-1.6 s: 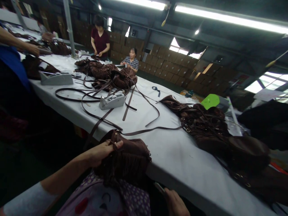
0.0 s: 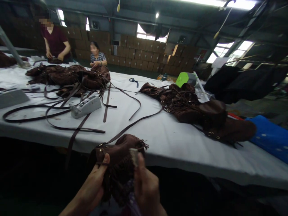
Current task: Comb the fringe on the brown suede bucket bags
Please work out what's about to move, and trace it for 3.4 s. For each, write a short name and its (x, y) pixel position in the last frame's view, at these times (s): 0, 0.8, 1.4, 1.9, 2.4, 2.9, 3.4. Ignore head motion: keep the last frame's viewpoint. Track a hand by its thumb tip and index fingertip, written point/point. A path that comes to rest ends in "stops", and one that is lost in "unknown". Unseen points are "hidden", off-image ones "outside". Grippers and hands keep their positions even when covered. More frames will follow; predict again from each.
brown suede fringed bucket bag: (118, 165) (119, 159) (113, 164) (104, 169) (105, 159) (100, 162) (92, 163)
small pale comb: (134, 157) (113, 158) (158, 154) (162, 151) (165, 147) (154, 146) (144, 149)
left hand: (109, 154)/(112, 149) (110, 154)/(111, 152) (97, 157)/(95, 152) (87, 157)/(88, 153) (93, 149)/(93, 145) (82, 149)/(87, 146) (74, 150)/(78, 148)
right hand: (138, 173)/(142, 156) (127, 174)/(127, 160) (157, 166)/(161, 153) (166, 162)/(165, 148) (168, 157)/(166, 144) (158, 155)/(154, 143) (148, 156)/(146, 145)

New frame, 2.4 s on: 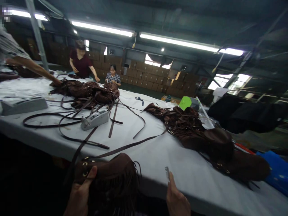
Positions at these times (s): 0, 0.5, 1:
brown suede fringed bucket bag: (109, 180) (104, 183) (95, 183)
small pale comb: (167, 174) (156, 172) (146, 173)
left hand: (100, 168)/(98, 163) (90, 166)/(93, 163) (82, 166)/(84, 164)
right hand: (171, 187)/(169, 171) (160, 183)/(157, 168) (149, 182)/(147, 169)

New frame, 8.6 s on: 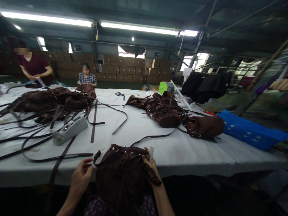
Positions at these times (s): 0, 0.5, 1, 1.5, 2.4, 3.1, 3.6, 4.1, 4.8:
brown suede fringed bucket bag: (124, 175) (131, 182) (119, 174) (117, 167) (112, 153) (115, 148) (108, 148) (109, 141) (113, 147)
small pale comb: (151, 154) (126, 147) (129, 156) (131, 164) (153, 147) (128, 141) (150, 153) (135, 141) hidden
left hand: (95, 164)/(94, 159) (117, 168)/(118, 158) (106, 150)/(111, 150) (105, 143)/(108, 145) (101, 137)/(103, 137) (112, 132)/(111, 135) (104, 128)/(105, 128) (106, 129)/(106, 130) (111, 140)/(112, 136)
right hand: (143, 154)/(145, 147) (122, 161)/(115, 146) unknown

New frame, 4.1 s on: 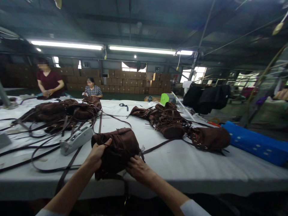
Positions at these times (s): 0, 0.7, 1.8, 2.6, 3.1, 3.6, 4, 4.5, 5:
brown suede fringed bucket bag: (116, 151) (120, 157) (112, 164) (109, 160) (116, 162) (117, 170) (120, 182) (118, 171) (118, 166)
small pale comb: (140, 152) hidden (162, 166) (154, 159) (112, 163) (166, 156) (119, 161) (138, 194) (115, 154)
left hand: (114, 139)/(113, 140) (118, 150)/(119, 147) (105, 172)/(104, 164) (106, 170)/(103, 160) (116, 175)/(112, 164) (103, 169)/(103, 163) (104, 155)/(120, 158) (103, 147)/(106, 148) unknown
right hand: (128, 172)/(128, 172) (130, 158)/(131, 145) (162, 156)/(160, 153) (156, 166)/(156, 157) (121, 175)/(117, 158) (170, 166)/(165, 156) (129, 160)/(124, 158) (141, 195)/(141, 196) (126, 154)/(120, 154)

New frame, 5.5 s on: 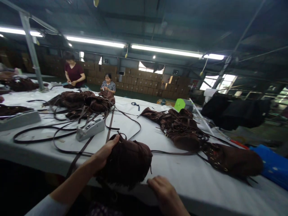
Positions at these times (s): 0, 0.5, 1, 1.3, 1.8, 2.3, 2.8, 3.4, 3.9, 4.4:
brown suede fringed bucket bag: (127, 162) (129, 164) (127, 154) (131, 161) (132, 161) (132, 161) (136, 164) (131, 160) (132, 161) (131, 158)
small pale comb: (151, 182) (134, 178) (156, 194) (145, 159) (133, 184) (186, 171) (131, 171) (139, 199) (136, 179) (128, 165)
left hand: (120, 137)/(127, 142) (121, 138)/(126, 142) (119, 136)/(121, 137) (129, 146)/(131, 149) (119, 141)/(122, 141) (124, 140)/(128, 143) (124, 140)/(129, 143) (123, 140)/(126, 141) (125, 143)/(126, 143) (126, 136)/(122, 134)
right hand: (152, 185)/(147, 185) (135, 178)/(134, 178) (163, 191)/(158, 190) (152, 162)/(147, 160) (141, 191)/(135, 188) (180, 170)/(177, 165) (137, 173)/(133, 174) (145, 199)/(141, 199) (142, 181)/(137, 180) (134, 167)/(133, 170)

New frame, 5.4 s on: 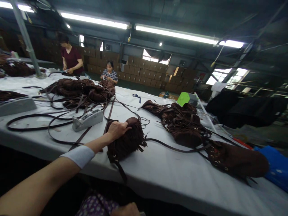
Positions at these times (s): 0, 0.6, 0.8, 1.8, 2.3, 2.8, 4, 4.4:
brown suede fringed bucket bag: (126, 140) (129, 152) (126, 151) (128, 148) (125, 157) (130, 145) (130, 153) (130, 146)
small pale comb: hidden (156, 162) (148, 179) (142, 179) (161, 159) hidden (145, 163) (131, 184)
left hand: (133, 128)/(128, 128) (137, 137)/(137, 138) (133, 132)/(132, 133) (146, 137)/(142, 130) (152, 143)/(143, 143) (145, 125)/(140, 126) (152, 138)/(144, 142) (147, 125)/(141, 130)

